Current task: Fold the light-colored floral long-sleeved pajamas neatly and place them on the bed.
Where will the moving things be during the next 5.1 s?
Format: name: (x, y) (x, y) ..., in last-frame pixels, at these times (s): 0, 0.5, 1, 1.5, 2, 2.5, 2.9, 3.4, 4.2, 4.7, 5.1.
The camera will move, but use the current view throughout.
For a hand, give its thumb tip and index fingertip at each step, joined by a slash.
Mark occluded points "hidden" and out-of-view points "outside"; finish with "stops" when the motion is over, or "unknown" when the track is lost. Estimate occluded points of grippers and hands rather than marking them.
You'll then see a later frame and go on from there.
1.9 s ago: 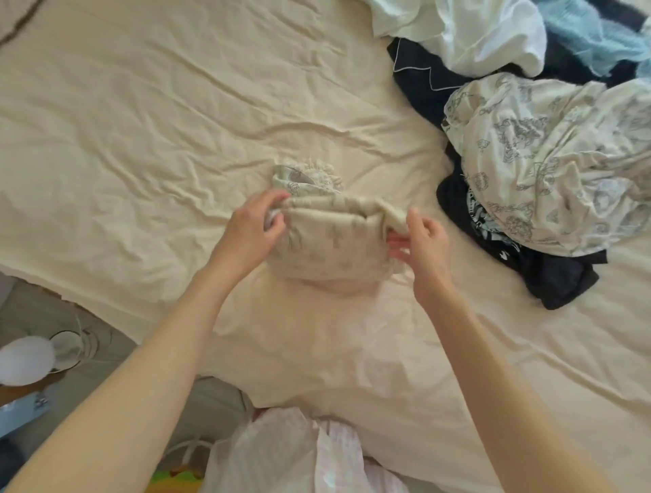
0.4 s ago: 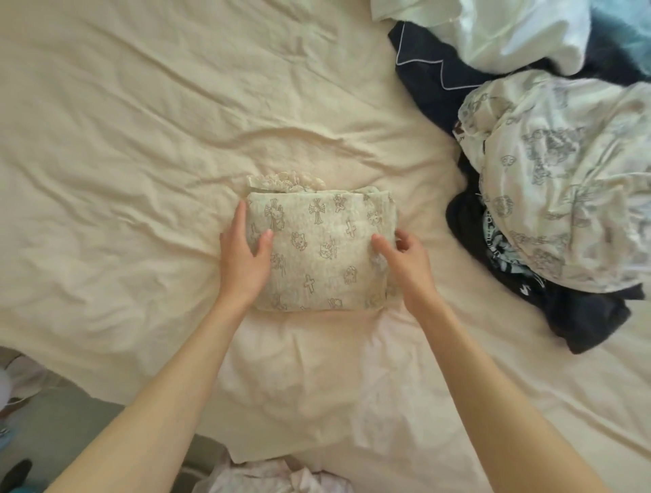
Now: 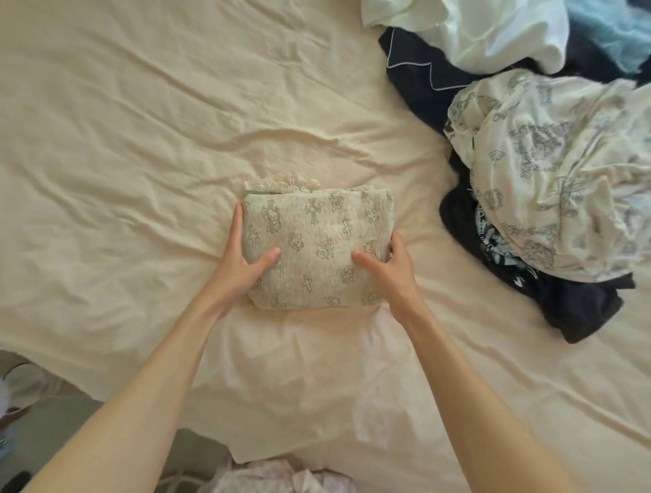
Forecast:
folded pale floral pajamas: (317, 247) (325, 274) outside outside outside outside outside outside outside outside outside
left hand: (281, 249)/(239, 201) (283, 282)/(228, 210) outside outside outside outside outside outside outside outside outside
right hand: (353, 252)/(371, 227) (399, 298)/(425, 252) outside unknown

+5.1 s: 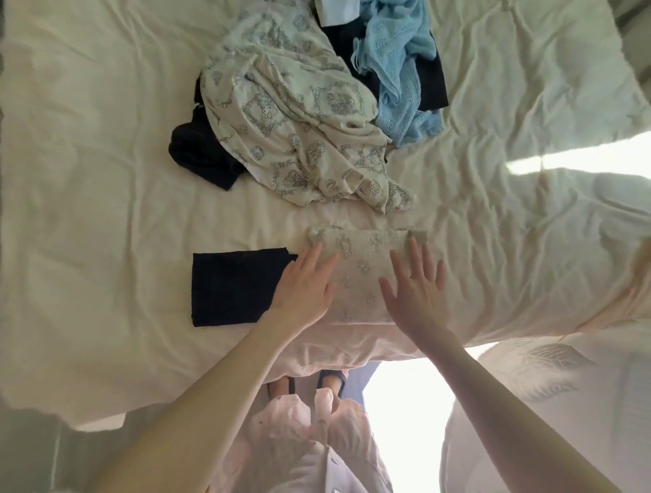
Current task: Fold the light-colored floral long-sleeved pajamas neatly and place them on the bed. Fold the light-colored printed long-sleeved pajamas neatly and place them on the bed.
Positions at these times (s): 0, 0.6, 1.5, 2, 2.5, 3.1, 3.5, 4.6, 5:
left hand: (331, 276)/(333, 245) outside unknown
right hand: (382, 274)/(394, 244) outside outside outside outside outside outside outside outside

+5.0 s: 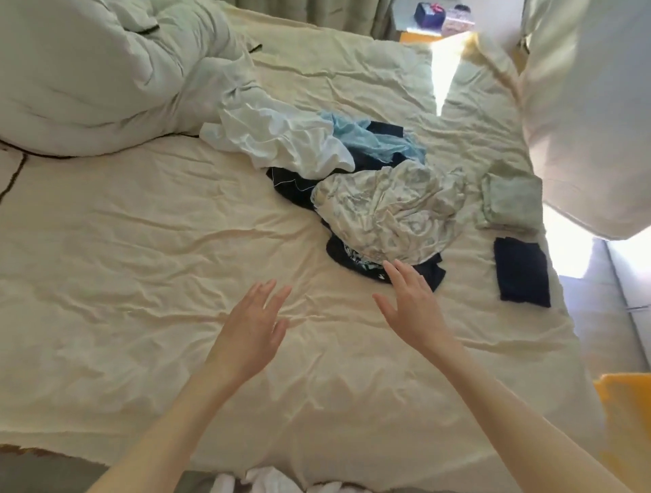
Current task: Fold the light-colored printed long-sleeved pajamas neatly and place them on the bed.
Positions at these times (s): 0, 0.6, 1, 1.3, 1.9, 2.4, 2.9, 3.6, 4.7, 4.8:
cream printed long-sleeved pajama shirt: (392, 210) (387, 208) (391, 219) (402, 223) (448, 207) (355, 278) (344, 378) (357, 318) (315, 332) (312, 333)
left hand: (284, 319)/(286, 286) (307, 268)/(307, 248) (350, 234)/(342, 226) (374, 218)/(379, 208) (411, 175)/(410, 17) (392, 156)/(355, 179) (403, 354)/(397, 338) (292, 301)/(290, 322) (250, 293)/(254, 294) (251, 279)/(246, 284)
right hand: (375, 292)/(385, 260) (365, 238)/(362, 238) (367, 273)/(364, 271) (413, 275)/(407, 269) unknown

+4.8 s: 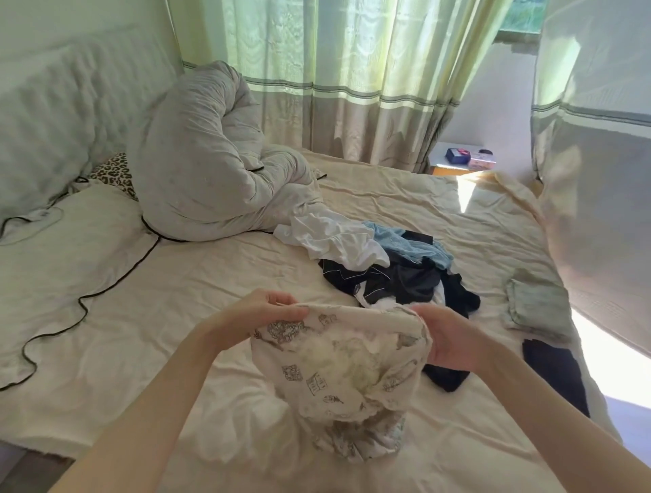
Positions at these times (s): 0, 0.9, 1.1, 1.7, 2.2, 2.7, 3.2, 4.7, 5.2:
cream printed long-sleeved pajama shirt: (344, 371) (341, 337) (343, 333) (337, 313) (338, 256) (353, 287) (352, 316) (272, 350) (278, 349)
left hand: (315, 315)/(310, 321) (263, 268)/(281, 254) (258, 264)/(266, 260) (270, 204)/(275, 200) (263, 152)/(269, 154) (296, 185)/(274, 180) (277, 197)/(263, 213) (199, 263)/(181, 282) (235, 264)/(224, 268)
right hand: (399, 310)/(389, 324) (413, 280)/(398, 268) (427, 272)/(412, 254) (429, 225)/(431, 229) (474, 148)/(462, 148) (472, 160)/(451, 154) (458, 194)/(446, 202) (329, 239)/(335, 237) (293, 260)/(300, 256)

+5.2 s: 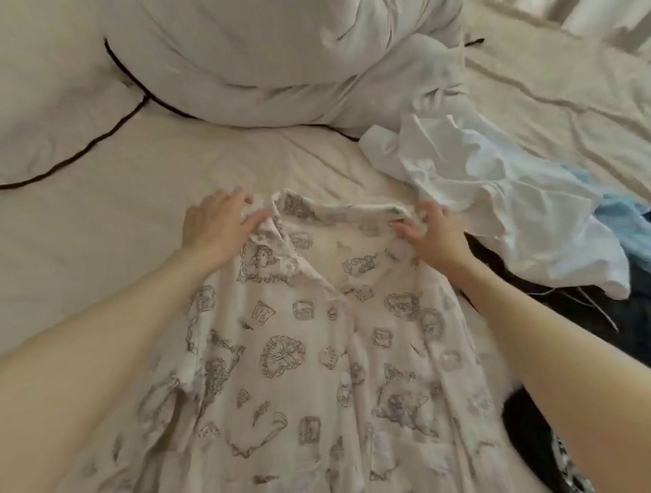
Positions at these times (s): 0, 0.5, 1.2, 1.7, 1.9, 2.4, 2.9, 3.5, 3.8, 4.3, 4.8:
cream printed long-sleeved pajama shirt: (320, 381) (321, 391) (321, 391) (349, 412) (336, 426) (350, 409) (333, 415) (309, 414) (311, 414) (327, 381) (328, 378)
left hand: (270, 203)/(247, 202) (270, 255)/(256, 224) (146, 451)/(121, 422) outside outside (30, 374)/(40, 354) outside outside outside outside/(274, 490) outside
right hand: (398, 223)/(411, 214) (365, 277)/(371, 248) outside/(279, 448) outside/(261, 480) outside/(265, 466) (130, 473)/(156, 420) (97, 429)/(113, 369) outside outside outside outside

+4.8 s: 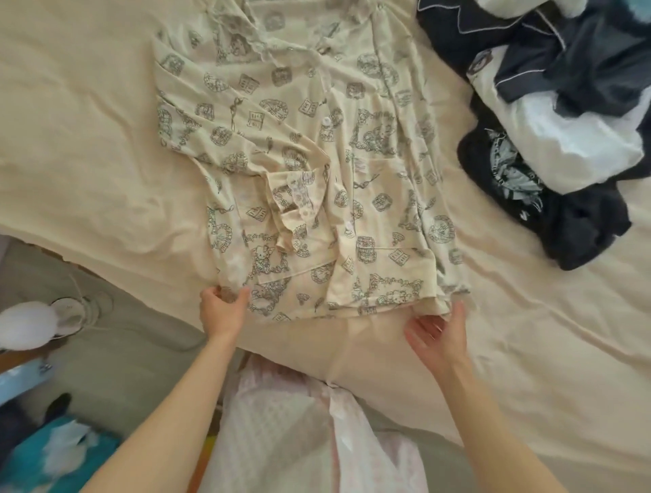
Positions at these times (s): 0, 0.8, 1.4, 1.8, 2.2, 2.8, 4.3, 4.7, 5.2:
cream printed long-sleeved pajama shirt: (320, 163) (311, 170) (312, 173) (315, 169) (316, 173) (315, 174) (315, 184) (317, 182) (320, 178)
left hand: (246, 287)/(227, 293) (162, 319)/(169, 324) (165, 327)/(173, 316) (165, 327)/(166, 318) (164, 335)/(171, 327) (193, 348)/(184, 331) (245, 315)/(243, 288) (263, 289)/(247, 265) (345, 274)/(358, 266)
right hand: (453, 296)/(425, 306) (500, 303)/(500, 305) (445, 297)/(444, 290) (474, 285)/(466, 283) (476, 302)/(481, 302) (461, 311)/(472, 314) (464, 297)/(452, 301) (484, 302)/(490, 306) (382, 212)/(358, 234)

